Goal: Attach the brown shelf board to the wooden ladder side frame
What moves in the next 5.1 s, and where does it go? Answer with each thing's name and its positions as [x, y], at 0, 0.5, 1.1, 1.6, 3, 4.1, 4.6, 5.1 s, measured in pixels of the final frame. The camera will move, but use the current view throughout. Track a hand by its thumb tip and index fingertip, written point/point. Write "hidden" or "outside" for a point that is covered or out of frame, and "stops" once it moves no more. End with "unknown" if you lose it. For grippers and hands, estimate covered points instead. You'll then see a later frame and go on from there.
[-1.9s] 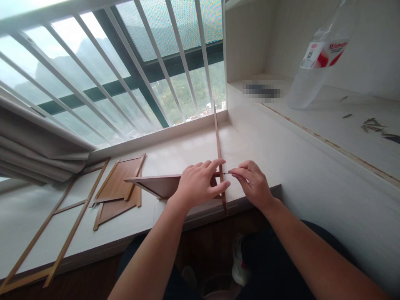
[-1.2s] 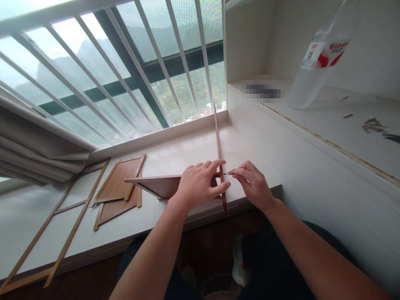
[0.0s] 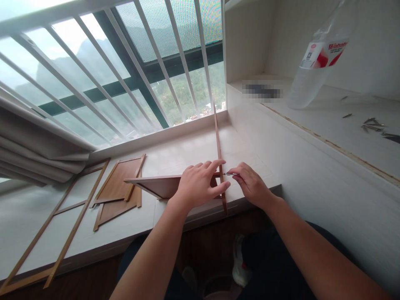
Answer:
right hand: [234, 177]/[228, 175] [234, 177]/[232, 178] [234, 179]/[237, 177] [234, 176]/[234, 177] [234, 174]/[229, 179] [235, 172]/[233, 175] stops

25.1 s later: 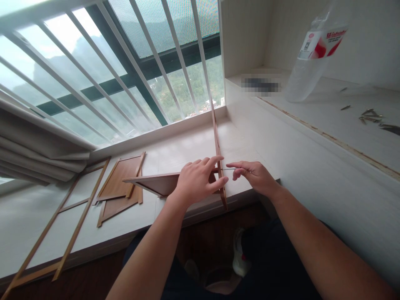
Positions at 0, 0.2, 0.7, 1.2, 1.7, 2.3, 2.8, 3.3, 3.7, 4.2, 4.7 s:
right hand: [234, 168]/[226, 166] [234, 169]/[226, 168] [234, 170]/[237, 183] [234, 169]/[231, 182] [234, 166]/[233, 181] [234, 168]/[233, 177] [234, 167]/[233, 175] [232, 171]/[229, 173] [234, 170]/[226, 168] [233, 171]/[225, 168] [231, 172]/[229, 174]

